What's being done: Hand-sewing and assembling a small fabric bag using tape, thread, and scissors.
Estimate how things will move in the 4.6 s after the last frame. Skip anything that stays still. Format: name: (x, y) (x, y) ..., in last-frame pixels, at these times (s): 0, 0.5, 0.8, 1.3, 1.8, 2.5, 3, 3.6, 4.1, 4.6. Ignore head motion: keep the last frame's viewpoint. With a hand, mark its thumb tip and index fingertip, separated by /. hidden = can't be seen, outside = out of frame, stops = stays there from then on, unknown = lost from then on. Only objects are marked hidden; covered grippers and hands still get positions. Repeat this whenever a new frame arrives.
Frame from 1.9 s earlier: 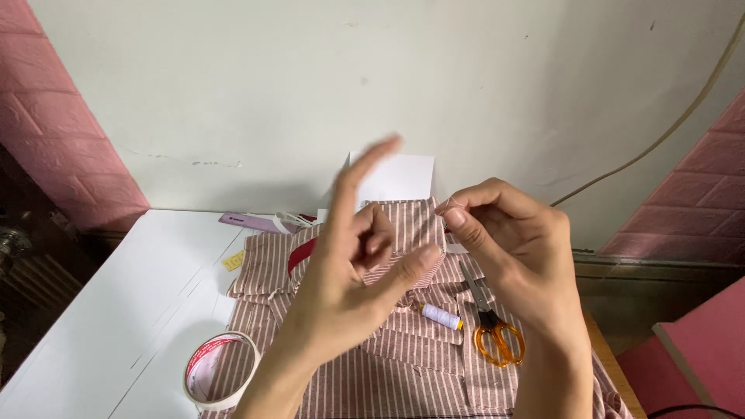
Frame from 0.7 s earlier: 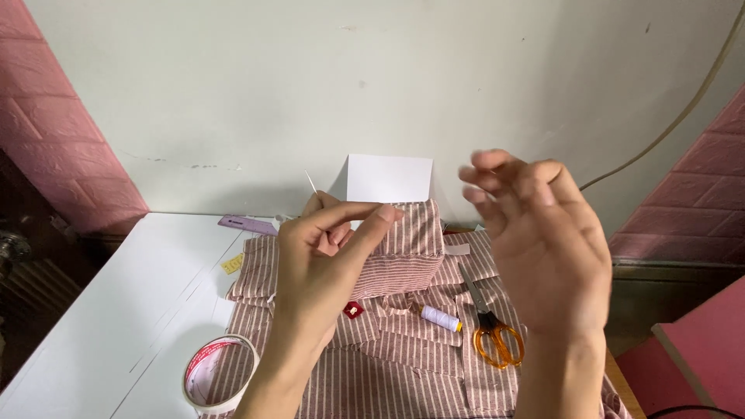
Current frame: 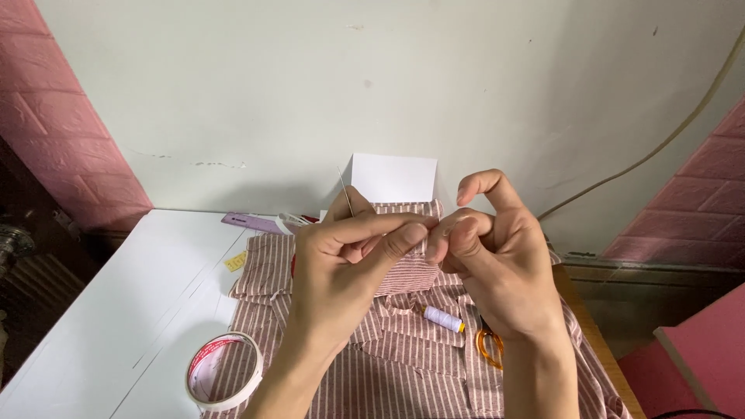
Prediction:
sewing needle with white thread: (347, 198) (317, 181) (302, 183) (325, 197) (332, 193) (351, 177) (345, 178) hidden hidden hidden
left hand: (416, 236)/(419, 220) (404, 224)/(402, 212) (385, 213)/(384, 202) (393, 211)/(394, 203) (411, 223)/(408, 200) (421, 235)/(423, 214) (412, 224)/(413, 205) (418, 230)/(418, 219) (417, 234)/(413, 227) (376, 206)/(386, 224)
right hand: (457, 219)/(461, 207) (409, 258)/(424, 207) (400, 240)/(396, 224) (429, 218)/(423, 210) (429, 215)/(424, 199) (439, 236)/(434, 227) (434, 226)/(423, 214) (429, 229)/(432, 213) (427, 225)/(427, 211) (478, 193)/(462, 211)

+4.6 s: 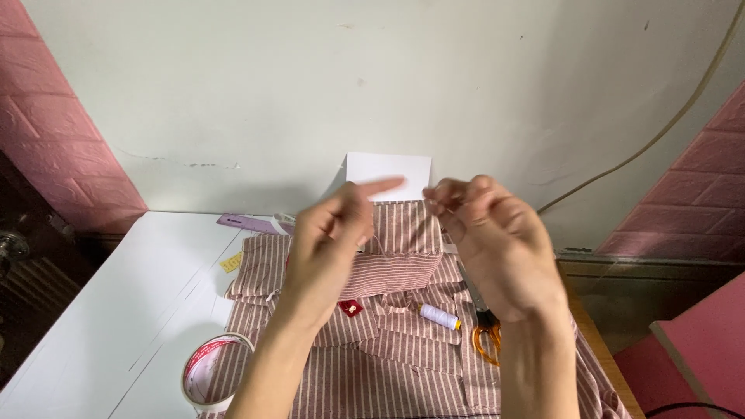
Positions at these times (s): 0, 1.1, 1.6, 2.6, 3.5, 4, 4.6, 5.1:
sewing needle with white thread: hidden hidden hidden (226, 175) (175, 186) (212, 183) (200, 180) (318, 222)
left hand: (368, 205)/(379, 223) (167, 190)/(132, 156) (68, 201)/(57, 232) (276, 200)/(316, 188) (126, 150)/(155, 136) (165, 152)/(193, 135) (174, 151)/(199, 134) (139, 153)/(167, 137)
right hand: (470, 190)/(454, 209) (489, 196)/(495, 199) (409, 257)/(397, 265) (447, 199)/(436, 193) (404, 249)/(394, 249) (412, 274)/(443, 273) (425, 292)/(494, 288) (449, 295)/(476, 281)

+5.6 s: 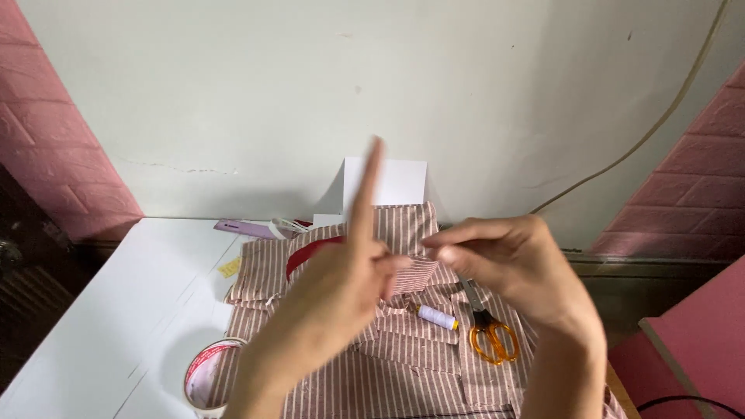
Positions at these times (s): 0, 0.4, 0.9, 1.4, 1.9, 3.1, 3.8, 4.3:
sewing needle with white thread: (417, 256) (439, 231) (415, 249) (398, 261) (386, 269) (377, 270) stops
small striped fabric bag: (387, 241) (387, 241) (387, 241) (368, 253) (377, 251) stops
left hand: (403, 271)/(374, 151) (412, 275)/(410, 203) (338, 271)/(333, 255) (358, 262)/(350, 227) (365, 266)/(364, 237) (369, 269)/(360, 247) stops
right hand: (443, 259)/(429, 241) (466, 216)/(456, 212) (726, 208)/(722, 199) (436, 248)/(432, 239) (387, 284)/(386, 275) (380, 286)/(378, 278) stops

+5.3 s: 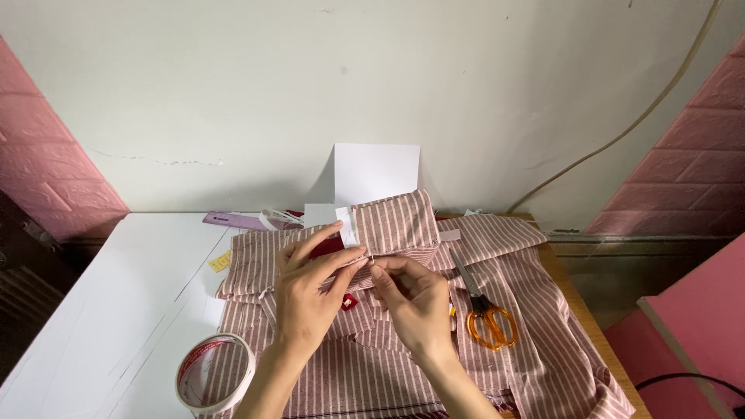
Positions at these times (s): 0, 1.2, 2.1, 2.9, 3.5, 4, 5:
right hand: (373, 273)/(369, 269) (364, 274)/(362, 263) (373, 274)/(370, 265) (377, 276)/(372, 264) (369, 275)/(372, 260) (386, 273)/(375, 262) (363, 266)/(377, 243)

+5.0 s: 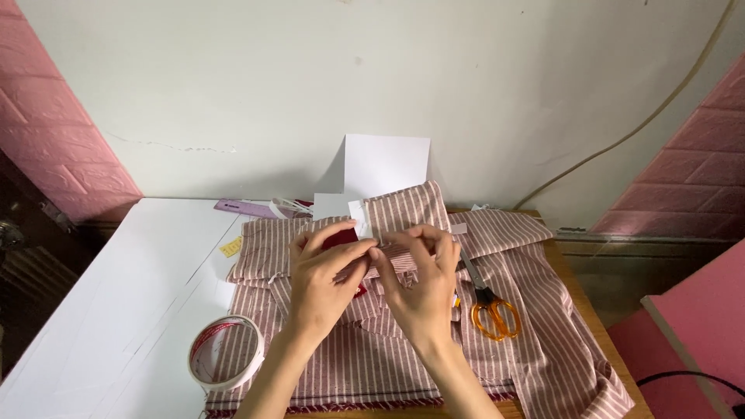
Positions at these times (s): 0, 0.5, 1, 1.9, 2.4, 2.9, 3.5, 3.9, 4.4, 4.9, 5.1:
sewing needle with white thread: (381, 243) hidden hidden (461, 287) (376, 264) (443, 241) (378, 260) (378, 256) (379, 250) (381, 248) (378, 254)
left hand: (369, 258)/(369, 238) (364, 252)/(361, 232) (386, 268)/(372, 234) (376, 265)/(367, 227) (361, 255)/(365, 231) (365, 256)/(366, 236) stops
right hand: (373, 254)/(388, 232) (516, 364)/(459, 399) (463, 411)/(463, 414) (464, 301)/(455, 298) (378, 279)/(377, 272) (446, 258)/(441, 248) (378, 272)/(376, 265) (384, 274)/(379, 260) (390, 269)/(381, 257) (389, 259)/(385, 255) (381, 265)/(380, 259)

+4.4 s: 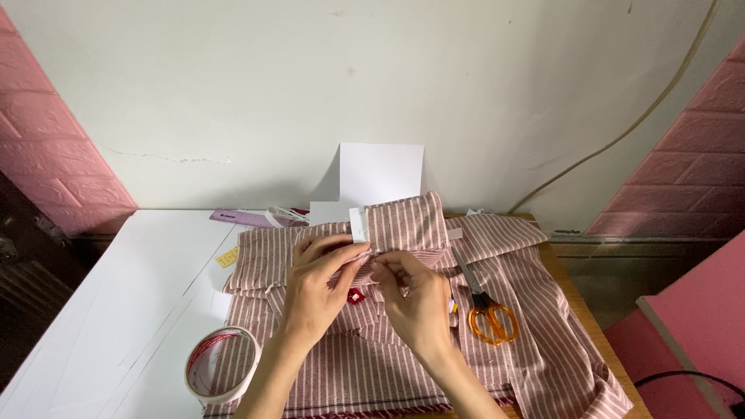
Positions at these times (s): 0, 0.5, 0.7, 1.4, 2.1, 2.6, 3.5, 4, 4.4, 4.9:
sewing needle with white thread: (374, 256) (375, 254) (372, 261) (374, 278) (363, 225) (370, 257) (367, 244) (449, 318) hidden hidden
right hand: (385, 275)/(376, 264) (383, 266)/(380, 261) (376, 271)/(375, 265) (381, 290)/(377, 292) (373, 223)/(357, 218) (372, 280)/(354, 284) (372, 256)/(379, 243) (451, 335)/(439, 350) unknown

